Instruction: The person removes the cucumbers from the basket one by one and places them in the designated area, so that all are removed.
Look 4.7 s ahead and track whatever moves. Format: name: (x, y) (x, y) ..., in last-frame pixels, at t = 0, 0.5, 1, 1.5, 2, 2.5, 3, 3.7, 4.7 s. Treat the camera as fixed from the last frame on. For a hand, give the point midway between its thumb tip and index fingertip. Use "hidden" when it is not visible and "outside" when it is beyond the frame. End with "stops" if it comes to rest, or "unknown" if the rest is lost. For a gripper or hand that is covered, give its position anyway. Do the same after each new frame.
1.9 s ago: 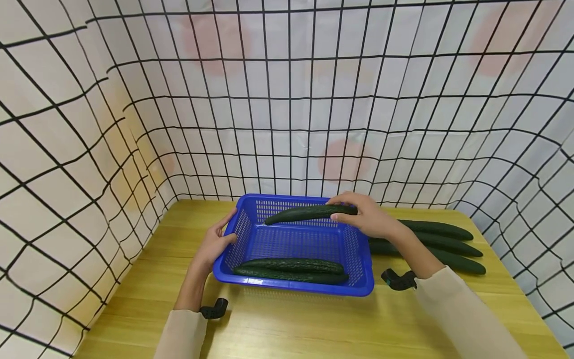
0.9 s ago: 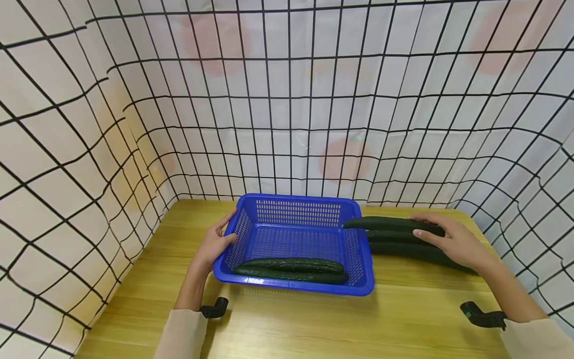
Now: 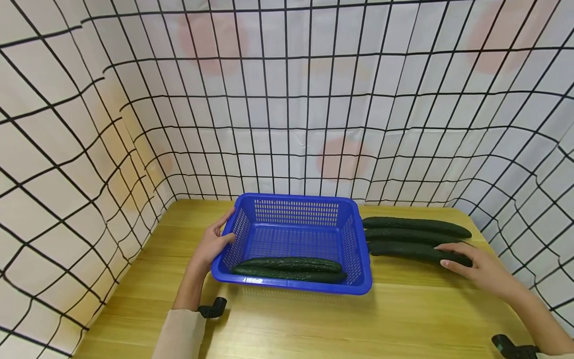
long dark green cucumber: (432, 252) (428, 260) (428, 265) stops
right hand: (441, 254) (429, 258) (425, 263) (421, 253) (395, 235) (358, 228) (318, 241) (300, 249) (303, 266)

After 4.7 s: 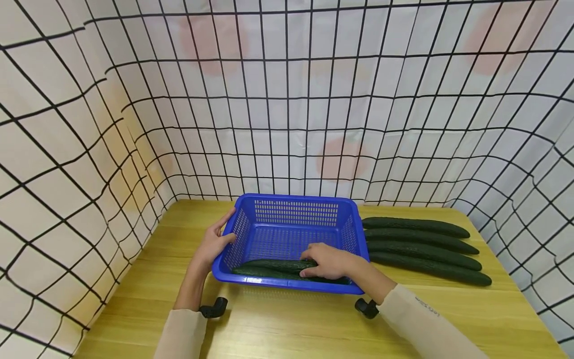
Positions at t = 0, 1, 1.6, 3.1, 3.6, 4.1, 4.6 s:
bumpy dark green cucumber: (292, 266) (297, 255) (302, 237) (387, 234) (421, 248) (427, 269) (428, 276)
right hand: (303, 266) (299, 256) (307, 237) (393, 235) (429, 248) (432, 268) (427, 274)

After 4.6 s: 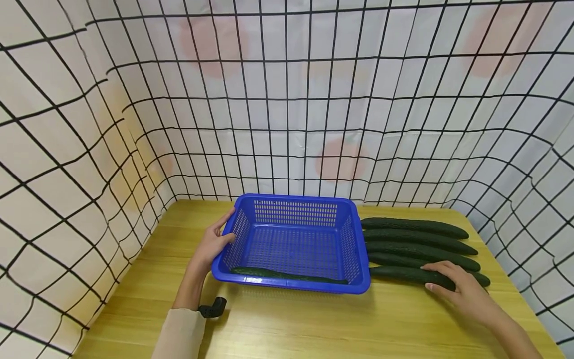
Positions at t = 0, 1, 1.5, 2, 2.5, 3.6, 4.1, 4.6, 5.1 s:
right hand: (425, 274) (422, 271) (417, 257) (390, 242) (354, 237) (284, 255) (284, 270) (288, 278) (289, 277)

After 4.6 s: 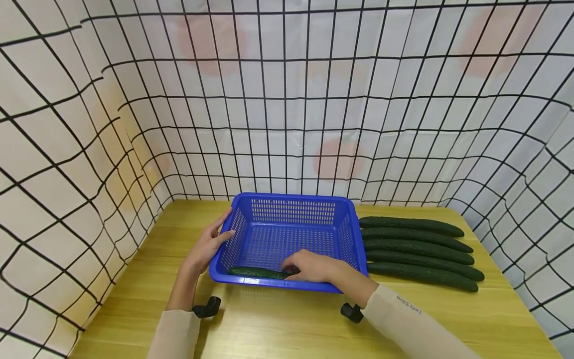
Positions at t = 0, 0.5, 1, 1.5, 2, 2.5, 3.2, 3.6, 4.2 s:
tapered dark green cucumber: (286, 274) (287, 274) (292, 271) (295, 261) (310, 240) (349, 238) (411, 242) (437, 255) (436, 281)
right hand: (287, 277) (288, 276) (288, 271) (280, 263) (294, 241) (329, 237) (388, 238) (419, 250) (414, 277)

